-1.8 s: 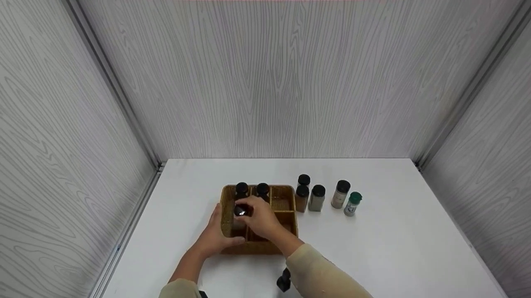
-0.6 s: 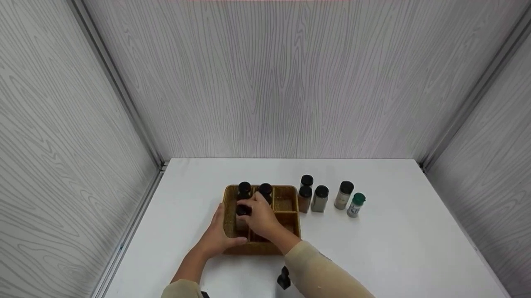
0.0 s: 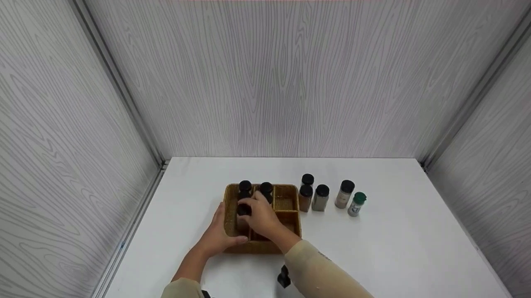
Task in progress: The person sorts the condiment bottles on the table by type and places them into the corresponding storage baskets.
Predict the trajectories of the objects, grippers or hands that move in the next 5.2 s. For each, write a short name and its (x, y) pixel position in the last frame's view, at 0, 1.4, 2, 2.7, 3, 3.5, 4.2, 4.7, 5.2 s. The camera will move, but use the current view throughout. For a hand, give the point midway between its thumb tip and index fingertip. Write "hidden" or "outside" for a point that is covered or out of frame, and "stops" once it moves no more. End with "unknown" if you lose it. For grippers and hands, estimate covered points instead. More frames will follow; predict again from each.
right hand: (235, 205) (241, 202) (259, 199) (290, 201) (299, 201) (325, 198) (351, 188) (355, 188) (353, 193)

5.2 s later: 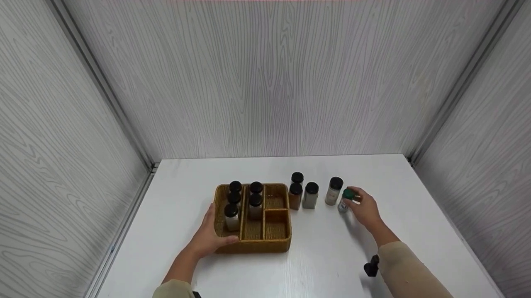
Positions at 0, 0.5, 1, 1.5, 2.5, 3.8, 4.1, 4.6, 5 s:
green-capped spice bottle: (346, 200) (347, 201) (347, 202) (345, 204) (337, 206) (320, 210) (317, 209) (309, 208) (300, 208)
right hand: (342, 189) (342, 190) (344, 191) (341, 191) (331, 194) (315, 198) (312, 198) (304, 196) (294, 195)

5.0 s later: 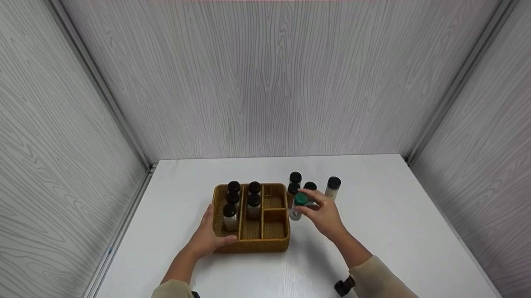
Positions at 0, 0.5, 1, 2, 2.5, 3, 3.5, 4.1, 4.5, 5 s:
green-capped spice bottle: (298, 207) (288, 210) (281, 215) (278, 216) (277, 218) (276, 220) stops
right hand: (293, 195) (283, 198) (277, 204) (271, 206) stops

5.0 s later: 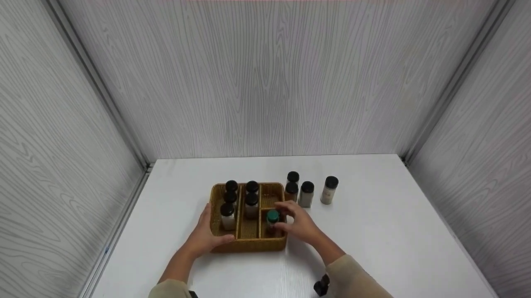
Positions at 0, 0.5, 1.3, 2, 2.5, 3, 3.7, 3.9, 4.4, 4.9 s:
black-capped bottle of gray-green spice: (306, 195) (306, 195) (306, 195) (306, 195) (306, 194) (306, 194) (307, 197) (308, 198) (312, 202) (317, 204)
right hand: (270, 209) (277, 205) (299, 191) (303, 181) (300, 183) (301, 184) (301, 189) (303, 190) (307, 190) (310, 191)

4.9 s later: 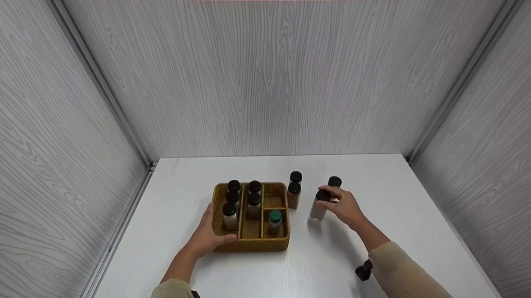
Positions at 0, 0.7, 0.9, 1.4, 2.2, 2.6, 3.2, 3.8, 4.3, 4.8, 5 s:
black-capped bottle of gray-green spice: (320, 204) (319, 206) (317, 206) (307, 205) (291, 203) (279, 202) (261, 205) (254, 211) stops
right hand: (313, 191) (314, 193) (311, 192) (300, 190) (284, 187) (272, 188) (253, 192) (246, 199) stops

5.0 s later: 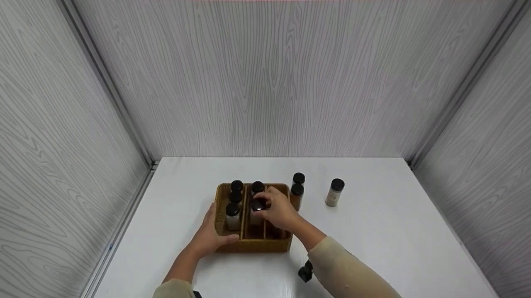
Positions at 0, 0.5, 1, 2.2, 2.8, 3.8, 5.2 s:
right hand: (249, 202) (249, 204) (249, 206) (250, 206) (251, 199) (281, 191) (292, 185)

